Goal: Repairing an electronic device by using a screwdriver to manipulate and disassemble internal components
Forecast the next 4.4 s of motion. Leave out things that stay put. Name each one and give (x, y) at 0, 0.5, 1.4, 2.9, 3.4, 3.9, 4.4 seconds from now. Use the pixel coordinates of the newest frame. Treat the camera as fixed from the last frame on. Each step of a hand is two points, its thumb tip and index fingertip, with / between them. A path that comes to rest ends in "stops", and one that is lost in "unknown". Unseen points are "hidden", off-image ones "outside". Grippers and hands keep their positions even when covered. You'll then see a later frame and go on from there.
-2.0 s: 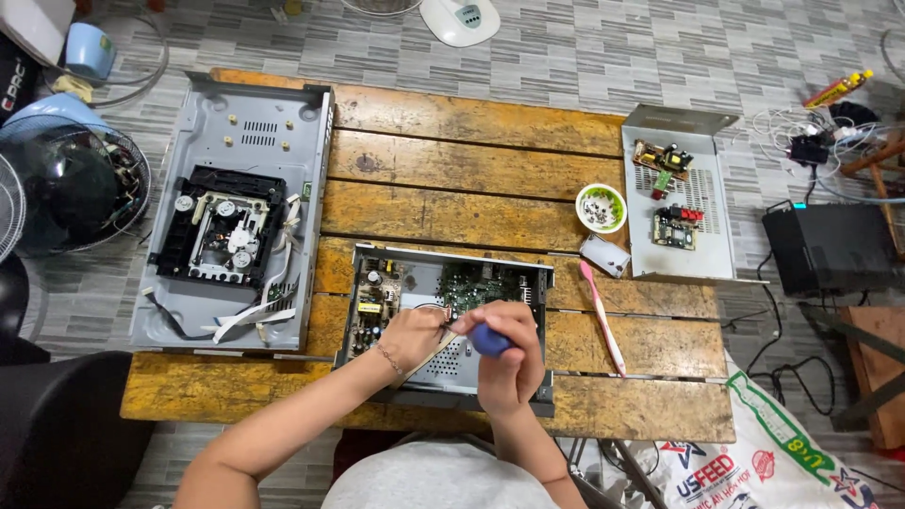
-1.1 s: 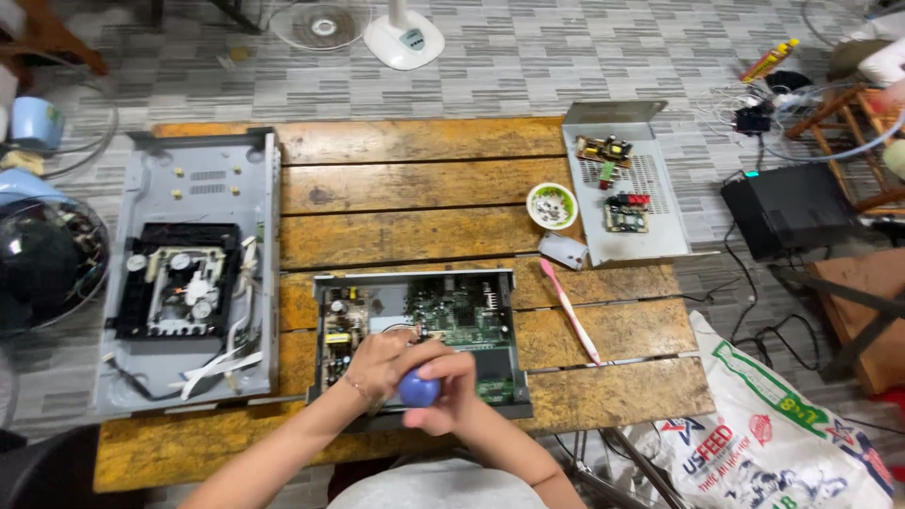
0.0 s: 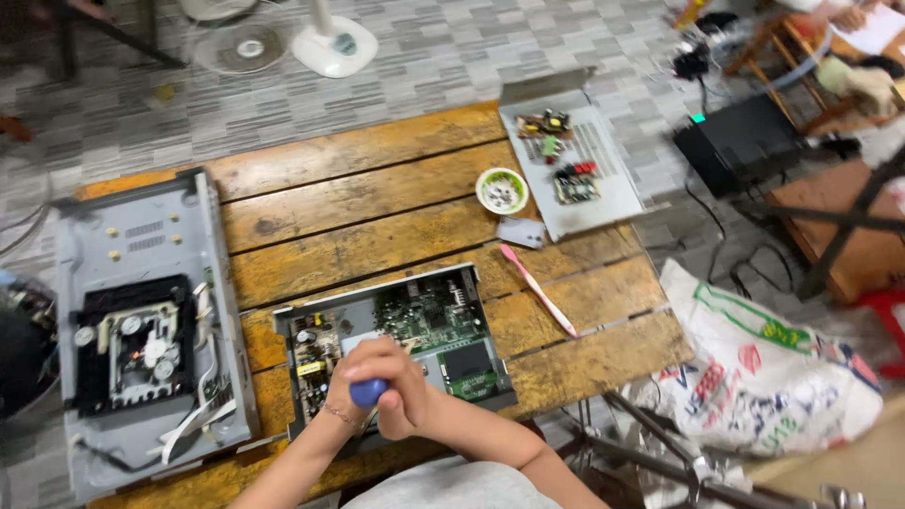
blue-handled screwdriver: (368, 389) (358, 387) (385, 397) (418, 367) (406, 409) (431, 399) (416, 398)
left hand: (401, 367)/(398, 355) (322, 356)/(318, 356) (372, 382)/(367, 360) (386, 371)/(384, 376) (387, 371)/(383, 372) (389, 372)/(386, 365) (392, 374)/(386, 362)
right hand: (388, 402)/(353, 374) (381, 406)/(345, 379) (371, 427)/(373, 383) (425, 390)/(400, 342) (387, 453)/(385, 389) (399, 439)/(417, 389) (419, 417)/(389, 380)

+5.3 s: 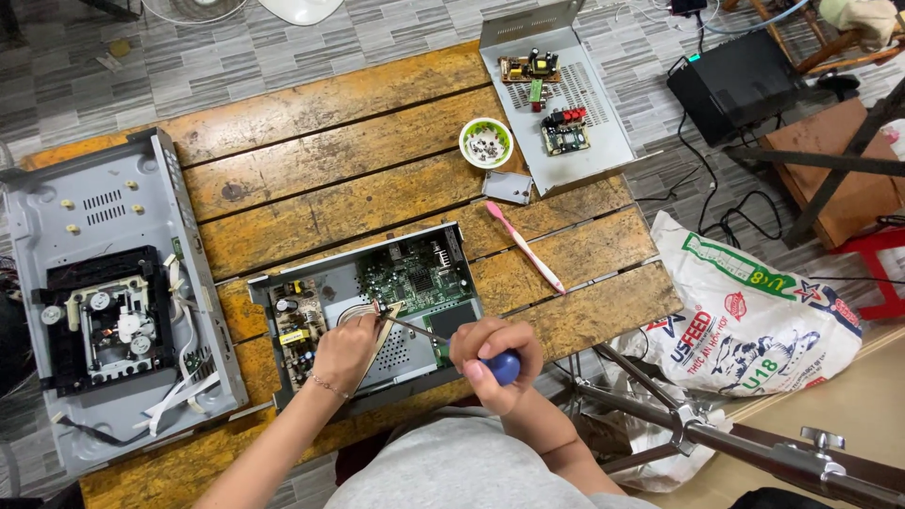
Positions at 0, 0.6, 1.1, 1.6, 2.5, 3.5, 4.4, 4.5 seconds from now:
blue-handled screwdriver: (474, 355) (497, 358) (489, 347) (496, 335) (586, 319) (611, 327) (386, 327) (375, 332)
left hand: (374, 332)/(371, 326) (372, 332)/(370, 333) (371, 325)/(371, 331) (371, 328)/(375, 325) (400, 253)/(401, 246) (418, 161)/(421, 155) (289, 365)/(290, 355) (288, 364)/(290, 355)
right hand: (468, 361)/(484, 359) (500, 370)/(516, 367) (502, 365)/(507, 345) (511, 348)/(513, 328) (639, 325)/(628, 313) (654, 365)/(644, 356) (408, 347)/(430, 305) (390, 349)/(414, 309)

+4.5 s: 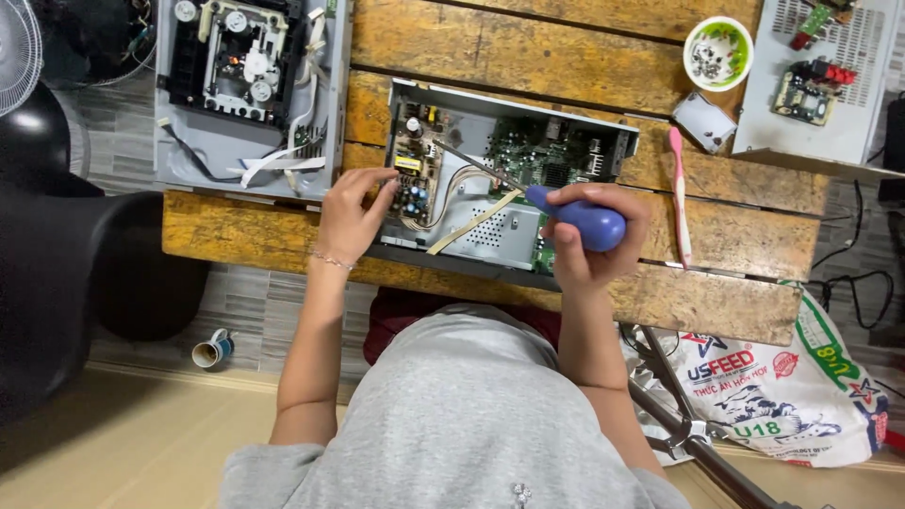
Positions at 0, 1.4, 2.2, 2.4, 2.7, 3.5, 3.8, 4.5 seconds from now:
blue-handled screwdriver: (543, 199) (528, 199) (522, 161) (512, 136) (493, 115) (465, 148) (474, 108) (483, 60)
left hand: (393, 186)/(399, 178) (398, 182)/(404, 174) (401, 184)/(403, 174) (403, 184)/(404, 174) (406, 187)/(405, 175) (414, 191)/(407, 177) (423, 169)/(418, 147) (448, 100)/(448, 110)
right hand: (557, 226)/(595, 198) (501, 210)/(529, 181) (485, 169)/(526, 121) (487, 143)/(510, 98) (470, 105)/(476, 88) (430, 153)/(427, 143) (448, 134)/(436, 138) (474, 61)/(431, 68)

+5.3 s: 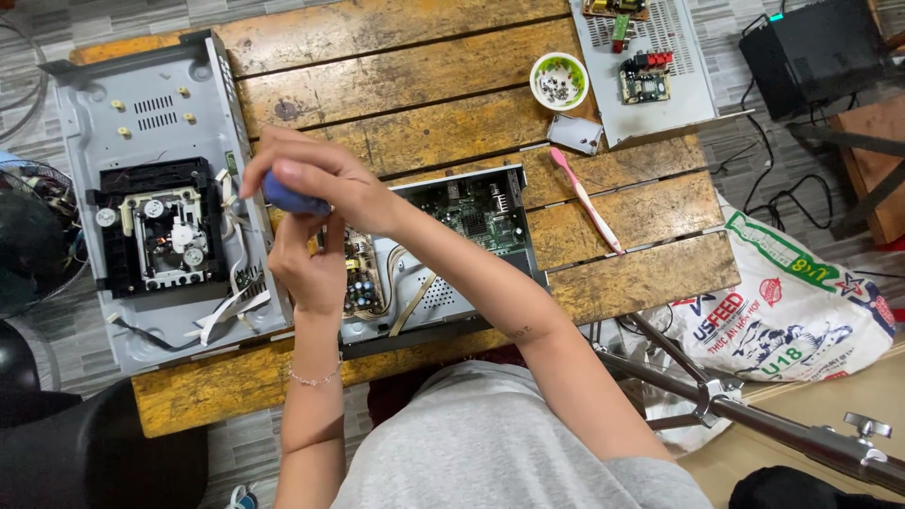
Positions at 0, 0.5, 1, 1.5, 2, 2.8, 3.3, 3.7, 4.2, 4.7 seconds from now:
blue-handled screwdriver: (298, 195) (306, 190) (302, 194) (281, 184) (283, 197) (392, 204) (463, 267) (566, 269) (597, 275) (595, 282)
left hand: (334, 206)/(327, 216) (333, 225)/(343, 233) (329, 221)/(336, 229) (333, 225)/(330, 212) (348, 227)/(342, 218) (349, 240)/(344, 246) (350, 240)/(345, 240) (352, 242)/(342, 243) (349, 236)/(346, 237) (356, 240)/(362, 248)
right hand: (282, 169)/(245, 186) (271, 206)/(272, 169) (270, 192)/(250, 168) (280, 169)/(257, 162) (280, 163)/(251, 178) (424, 172)/(382, 175) (485, 252)/(436, 258) (620, 251)/(575, 257) (701, 273)/(670, 272) (708, 286)/(678, 281)

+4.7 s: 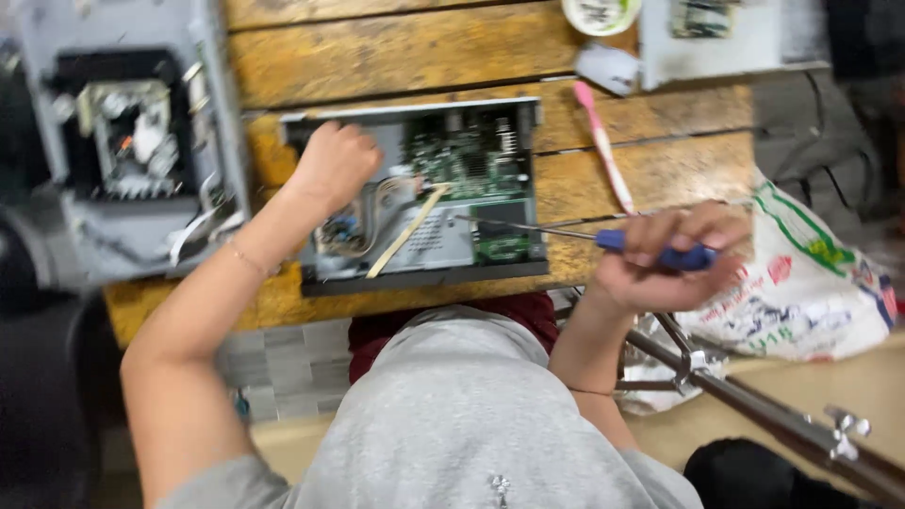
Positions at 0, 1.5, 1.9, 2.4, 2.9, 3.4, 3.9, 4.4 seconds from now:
blue-handled screwdriver: (611, 240) (647, 223) stops
left hand: (352, 161)/(359, 171) (605, 6)/(600, 7) (596, 11)/(594, 8) (577, 6)/(594, 7) (589, 10)/(595, 6) (594, 10)/(594, 10) (595, 9)/(594, 13) (603, 11)/(610, 14)
right hand: (742, 262)/(707, 251) (708, 216)/(710, 203) stops

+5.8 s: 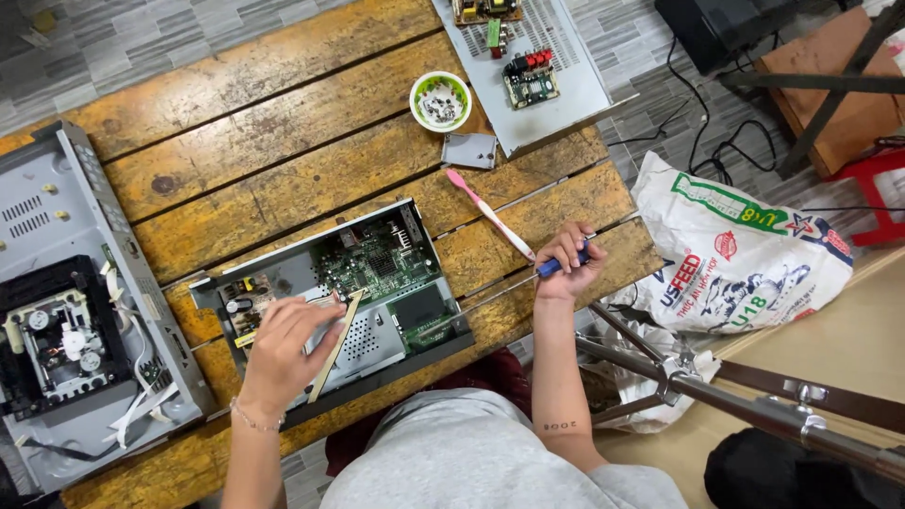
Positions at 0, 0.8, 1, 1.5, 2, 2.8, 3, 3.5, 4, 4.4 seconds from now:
left hand: (344, 328)/(347, 310) (363, 323)/(363, 312) stops

